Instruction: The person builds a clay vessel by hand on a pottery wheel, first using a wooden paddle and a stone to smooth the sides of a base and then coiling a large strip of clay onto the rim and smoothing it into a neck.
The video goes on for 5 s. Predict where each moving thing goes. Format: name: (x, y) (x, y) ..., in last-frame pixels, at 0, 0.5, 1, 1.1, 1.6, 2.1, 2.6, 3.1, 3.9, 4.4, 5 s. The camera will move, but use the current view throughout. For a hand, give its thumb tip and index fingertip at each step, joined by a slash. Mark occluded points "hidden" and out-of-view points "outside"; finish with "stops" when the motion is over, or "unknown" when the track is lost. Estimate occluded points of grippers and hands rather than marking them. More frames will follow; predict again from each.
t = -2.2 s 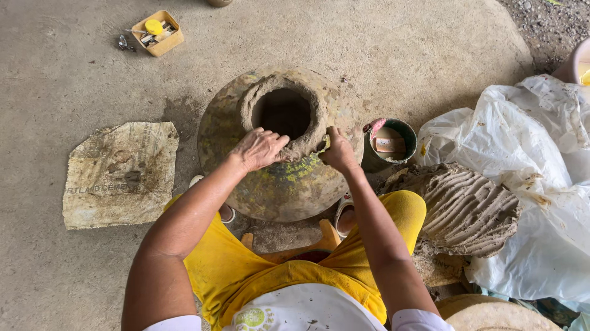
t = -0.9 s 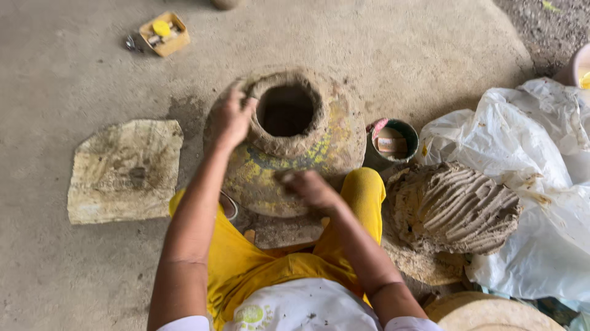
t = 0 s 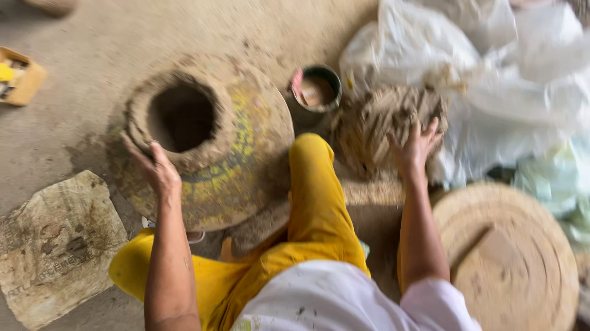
round paint-stained pottery wheel: (201, 143) (201, 143) (207, 133) (209, 134) (209, 136) (212, 139) (210, 137) (212, 136) stops
wet clay vessel: (180, 120) (208, 115) (222, 121) (221, 121) (218, 123) (217, 125) (217, 126) (216, 125) (215, 127) (213, 128) (210, 131)
small piece of clay coil: (353, 145) (415, 128) stops
left hand: (155, 144)/(124, 136) (202, 102)/(158, 62) (208, 80)/(202, 76) (209, 76)/(202, 69) (215, 89)/(215, 48) (217, 90)/(220, 50) (220, 94)/(222, 55) (221, 95)/(222, 58) (216, 93)/(226, 51) (213, 95)/(222, 59) (214, 100)/(225, 63)
right hand: (396, 135)/(410, 116) (280, 145)/(285, 119) (284, 173)/(283, 149) (286, 180)/(281, 157) (280, 188)/(263, 174) (287, 175)/(281, 155) (280, 164)/(275, 149) (282, 167)/(281, 151) (286, 157)/(283, 132) (282, 170)/(281, 155) (282, 159)/(283, 141)

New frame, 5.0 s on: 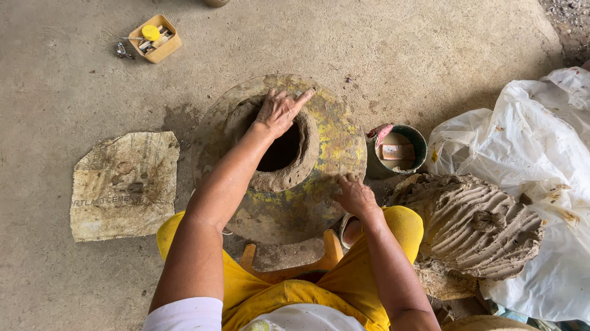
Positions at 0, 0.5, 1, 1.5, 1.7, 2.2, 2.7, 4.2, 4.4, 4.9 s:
left hand: (287, 116)/(310, 88) (287, 116)/(307, 78) (292, 122)/(308, 77) (296, 121)/(316, 78) (294, 125)/(311, 84) (295, 115)/(318, 74) (290, 110)/(317, 90) (286, 104)/(314, 81) (292, 118)/(314, 75) (292, 106)/(313, 78)
right hand: (331, 195)/(338, 177) (325, 206)/(327, 187) (328, 201)/(334, 182) (327, 199)/(326, 183) (328, 192)/(332, 175) (331, 198)/(338, 179) (325, 208)/(323, 189) (331, 192)/(340, 173) (328, 204)/(332, 182) (327, 202)/(328, 183)

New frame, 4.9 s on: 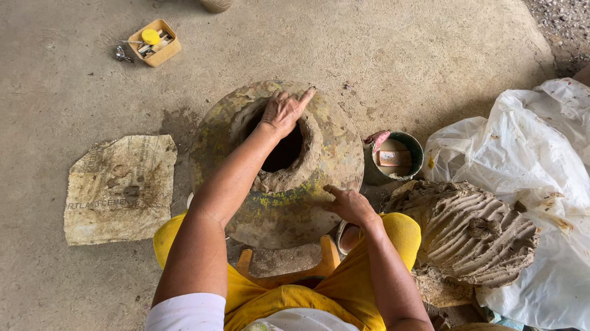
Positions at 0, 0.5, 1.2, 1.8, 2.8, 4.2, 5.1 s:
small muddy scraper: hidden hidden hidden hidden (331, 131) (328, 134) (329, 143)
left hand: (291, 111)/(313, 84) (287, 113)/(303, 80) (265, 107)/(289, 70) (227, 147)/(221, 124) (208, 184)/(213, 190) (301, 245)/(306, 245) (252, 209)/(246, 204)
right hand: (325, 205)/(325, 187) (327, 205)/(332, 188) (329, 207)/(327, 188) (313, 131)/(322, 112) (321, 136)/(321, 130) (319, 141)/(319, 134) (319, 149)/(319, 143)

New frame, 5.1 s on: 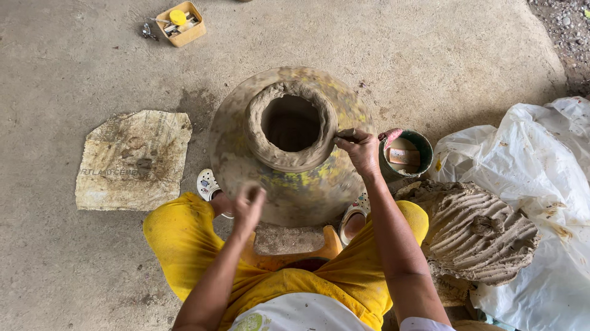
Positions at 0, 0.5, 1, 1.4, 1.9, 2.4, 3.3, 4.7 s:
wet clay vessel: (291, 125) (298, 121) (298, 131) (306, 130) (305, 130) (311, 131) (302, 132) (306, 131)
small muddy scraper: (346, 135) (365, 139) (302, 125) (286, 111) (289, 140) (286, 105) (280, 132) (265, 104)
left hand: (261, 193)/(256, 188) (237, 185)/(217, 188) (246, 127)/(250, 106) (261, 125)/(260, 113) (253, 128)/(261, 109) (262, 127)/(265, 119) (264, 156)/(251, 138) (247, 152)/(261, 136)
right hand: (336, 140)/(337, 134) (346, 154)/(354, 145) (300, 129)/(297, 118) (278, 116)/(278, 108) (287, 141)/(283, 138) (280, 106)/(278, 100) (277, 138)/(275, 128) (266, 110)/(266, 110)

